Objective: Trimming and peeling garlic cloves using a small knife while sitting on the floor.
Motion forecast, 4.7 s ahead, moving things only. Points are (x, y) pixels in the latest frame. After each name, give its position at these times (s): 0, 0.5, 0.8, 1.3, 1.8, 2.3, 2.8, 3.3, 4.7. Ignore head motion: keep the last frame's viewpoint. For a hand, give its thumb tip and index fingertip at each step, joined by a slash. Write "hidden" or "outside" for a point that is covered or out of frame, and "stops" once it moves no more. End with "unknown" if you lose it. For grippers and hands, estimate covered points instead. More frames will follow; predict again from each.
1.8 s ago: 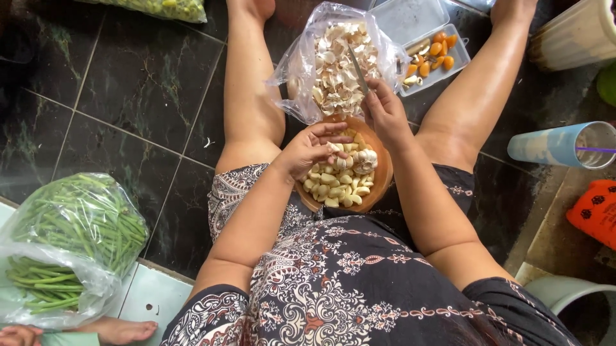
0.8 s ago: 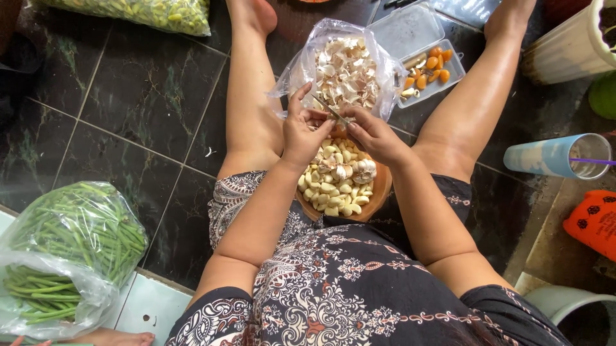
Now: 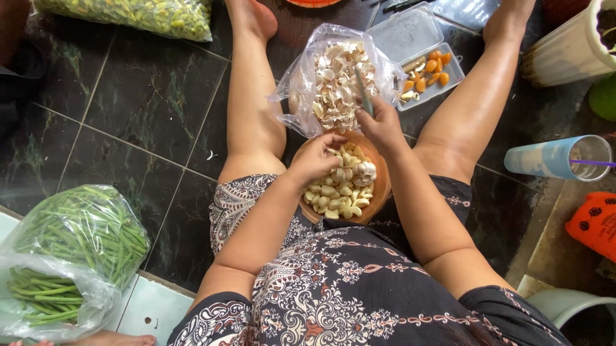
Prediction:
small knife: (364, 92) (367, 73) (361, 92) (341, 96) (338, 98) stops
slender garlic clove: hidden (325, 110) (328, 104) stops
left hand: (337, 166)/(348, 144) (326, 109)/(328, 92) (326, 99)/(325, 93) (329, 99)/(324, 93) (329, 97)/(325, 92) (332, 99)/(327, 95) (331, 100)/(326, 98) stops
right hand: (358, 109)/(355, 105) (358, 97)/(360, 103) (349, 102)/(354, 104) (356, 110)/(344, 94) (354, 113)/(342, 99) stops

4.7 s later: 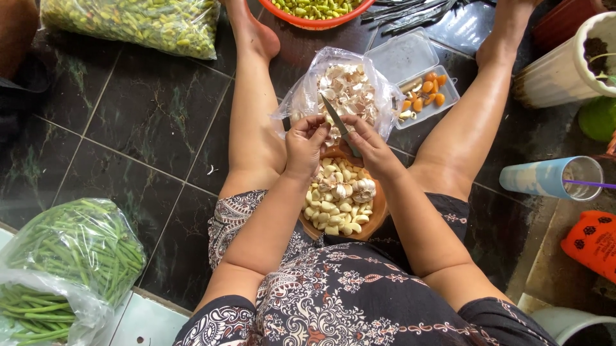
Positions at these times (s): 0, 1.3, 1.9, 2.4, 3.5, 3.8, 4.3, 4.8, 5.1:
small knife: (339, 123) (341, 123) (341, 122) (346, 119) (345, 124) (349, 124) (344, 125) (355, 116) (332, 124)
left hand: (329, 123)/(325, 119) (328, 125)/(326, 119) (327, 124)/(329, 118) (330, 126)/(329, 119) (337, 130)/(336, 125) (337, 131)/(340, 122) (329, 124)/(331, 121) (315, 116)/(326, 119) (316, 117)/(321, 126)
right hand: (353, 131)/(340, 118) (355, 132)/(337, 118) (355, 132)/(341, 120) (360, 128)/(348, 112) (362, 130)/(347, 119) (364, 131)/(349, 119) (359, 131)/(346, 120) (366, 123)/(353, 110) (349, 136)/(334, 123)

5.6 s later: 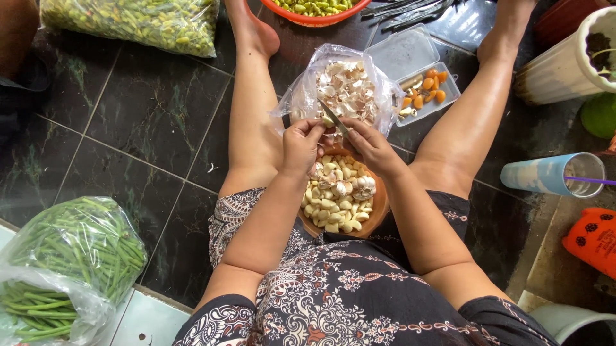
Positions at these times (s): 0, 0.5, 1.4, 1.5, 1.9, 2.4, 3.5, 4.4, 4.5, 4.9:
small knife: (336, 120) (333, 120) (331, 126) (331, 126) (331, 130) (328, 128) (345, 119) (382, 102) (384, 103) (403, 117)
slender garlic clove: (326, 123) (324, 123) (320, 130) (322, 128) (322, 130) (320, 129) (320, 129) (330, 138) (326, 137) (314, 148)
left hand: (323, 122)/(324, 125) (321, 125)/(321, 127) (320, 132)/(321, 135) (319, 132)/(320, 135) (319, 133)/(319, 137) (319, 131)/(318, 137) (322, 132)/(326, 136) (335, 139)/(335, 147) (334, 137)/(333, 138) (312, 151)/(309, 154)
right hand: (353, 130)/(336, 119) (351, 131)/(335, 121) (345, 140)/(332, 127) (346, 140)/(333, 127) (340, 141)/(326, 126) (343, 142)/(328, 131) (356, 131)/(343, 121) (365, 124)/(366, 124) (368, 118)/(371, 128) (364, 142)/(404, 110)

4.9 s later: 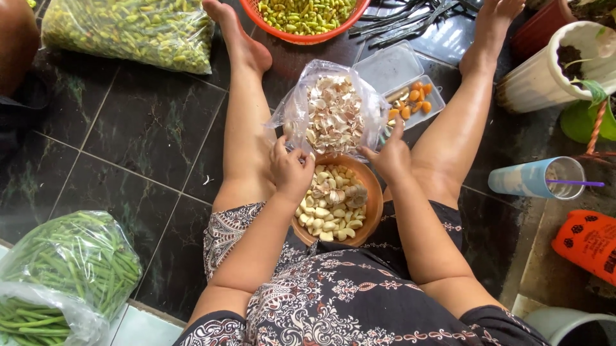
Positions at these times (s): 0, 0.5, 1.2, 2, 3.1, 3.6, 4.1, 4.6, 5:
small knife: (397, 123) (407, 106) (438, 130) (372, 174) (334, 147) (332, 140) (324, 143) stops
clear plastic bag of garlic skins: (330, 109) (334, 113) (327, 122) stops
slender garlic clove: (310, 156) (288, 133) hidden hidden hidden hidden hidden hidden hidden
partial garlic bulb: (337, 196) (337, 196) (337, 196) (337, 178) (322, 157) (323, 157) (321, 160) (324, 163) (324, 165)
left hand: (308, 158)/(305, 161) (285, 134)/(287, 138) (317, 195)/(315, 197) (339, 182)/(337, 173) (320, 148)/(324, 151) (323, 150)/(321, 154) (323, 151)/(321, 161) (323, 156)/(321, 167) (325, 153)/(324, 169)
right hand: (359, 149)/(397, 117) (387, 128)/(407, 106) (419, 144)/(432, 123) (356, 186)/(362, 162) (342, 162)/(332, 142) (344, 157)/(332, 142) (332, 161)/(330, 161) (334, 166)/(327, 163) (331, 166)/(325, 160)

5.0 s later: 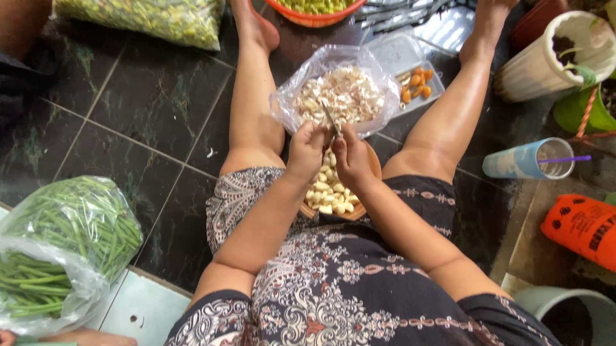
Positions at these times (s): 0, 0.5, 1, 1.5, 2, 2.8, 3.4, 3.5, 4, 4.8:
small knife: (331, 120) (327, 122) (342, 114) (346, 125) (361, 109) (362, 87) (325, 114) (325, 114) (338, 104) (331, 118)
left hand: (330, 125)/(328, 143) (318, 124)/(319, 136) (332, 132)/(337, 126) (331, 131)/(330, 123) (329, 133)/(334, 118) (315, 124)/(320, 113) (312, 116)/(315, 122) (313, 115)/(314, 123) (316, 122)/(319, 123) (324, 129)/(321, 107)
right hand: (334, 140)/(328, 134) (333, 141)/(325, 124) (353, 134)/(341, 121) (346, 140)/(343, 126) (359, 120)/(356, 117) (362, 106)/(376, 107) (348, 128)/(330, 111) (348, 130)/(331, 114) (356, 124)/(343, 110) (350, 130)/(334, 107)

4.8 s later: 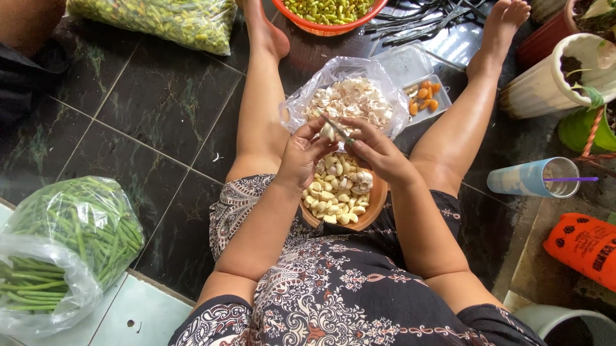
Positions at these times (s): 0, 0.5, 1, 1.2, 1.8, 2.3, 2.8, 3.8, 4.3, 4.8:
left hand: (330, 139)/(327, 118) (328, 136)/(326, 118) (329, 135)/(326, 122) (326, 136)/(325, 125) (330, 139)/(328, 124) (325, 135)/(325, 126) (328, 138)/(329, 130) (323, 131)/(322, 118) (329, 124)/(324, 115) (325, 124)/(323, 115)
right hand: (355, 141)/(340, 118) (351, 141)/(335, 122) (354, 145)/(336, 130) (353, 144)/(336, 131) (357, 136)/(347, 120) (350, 146)/(336, 124) (349, 146)/(333, 131) (356, 132)/(343, 114) (349, 130)/(335, 114) (353, 129)/(338, 113)

